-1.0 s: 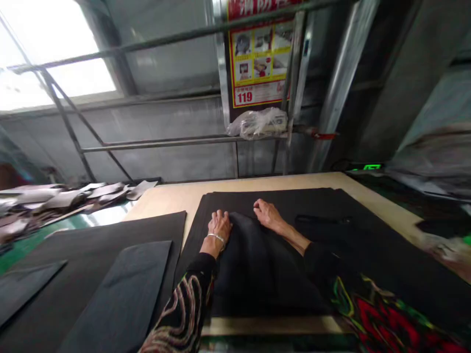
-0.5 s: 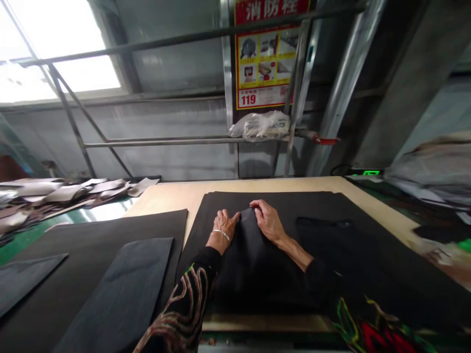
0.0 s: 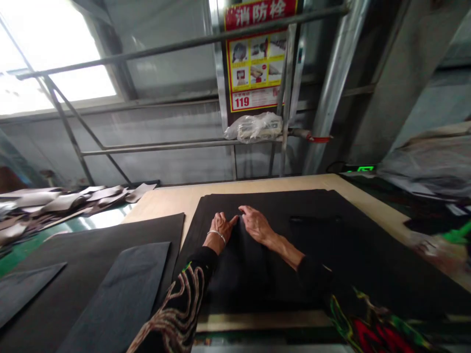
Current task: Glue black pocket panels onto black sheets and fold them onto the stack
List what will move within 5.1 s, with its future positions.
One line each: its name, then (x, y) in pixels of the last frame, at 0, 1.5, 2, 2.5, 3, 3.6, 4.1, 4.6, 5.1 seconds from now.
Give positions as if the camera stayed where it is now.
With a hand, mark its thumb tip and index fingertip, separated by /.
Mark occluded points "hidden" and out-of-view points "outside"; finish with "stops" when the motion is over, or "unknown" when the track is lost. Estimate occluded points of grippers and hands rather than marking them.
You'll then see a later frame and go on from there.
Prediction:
black pocket panel: (339, 251) (339, 251) (339, 251) (339, 251) (339, 251) (375, 285) (430, 251) (373, 267) (367, 263)
left hand: (228, 223)/(236, 217) (226, 224)/(235, 217) (223, 224)/(221, 220) (222, 230)/(216, 220) (297, 219)/(295, 215) (340, 222)/(340, 226) (351, 197)/(350, 199) (318, 229)/(319, 232) (314, 230)/(316, 234)
right hand: (245, 216)/(238, 211) (236, 231)/(237, 219) (236, 231)/(246, 218) (243, 225)/(251, 209) (409, 281)/(422, 273) (468, 303)/(450, 302) (458, 303)/(426, 288) (390, 315)/(371, 307) (386, 316)/(363, 305)

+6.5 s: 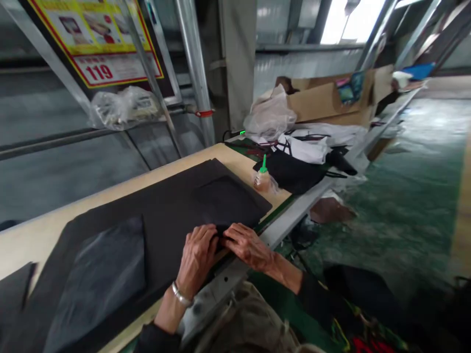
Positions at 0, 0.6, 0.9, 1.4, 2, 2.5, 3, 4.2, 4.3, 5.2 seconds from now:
left hand: (215, 237)/(220, 235) (216, 237)/(219, 234) (216, 237)/(219, 234) (216, 238)/(219, 234) (214, 236)/(219, 236) (215, 238)/(219, 236) (215, 238)/(219, 237) (211, 228)/(216, 224) (210, 210)/(212, 205) (207, 185)/(204, 185)
right hand: (224, 244)/(224, 243) (224, 243)/(224, 242) (226, 241)/(225, 241) (235, 221)/(227, 217) (253, 215)/(242, 212) (243, 207)/(236, 201) (221, 206)/(223, 205) (211, 219)/(211, 200) stops

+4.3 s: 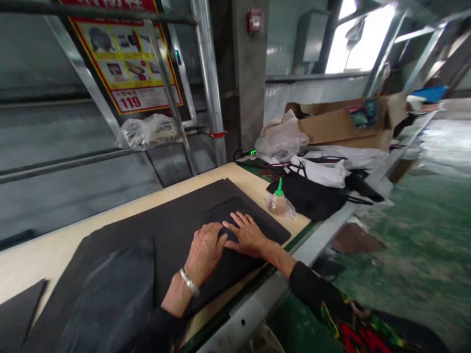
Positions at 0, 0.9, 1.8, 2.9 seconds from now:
left hand: (224, 236)/(226, 231) (220, 207)/(217, 206) (236, 203)/(235, 199) (222, 223)/(214, 213)

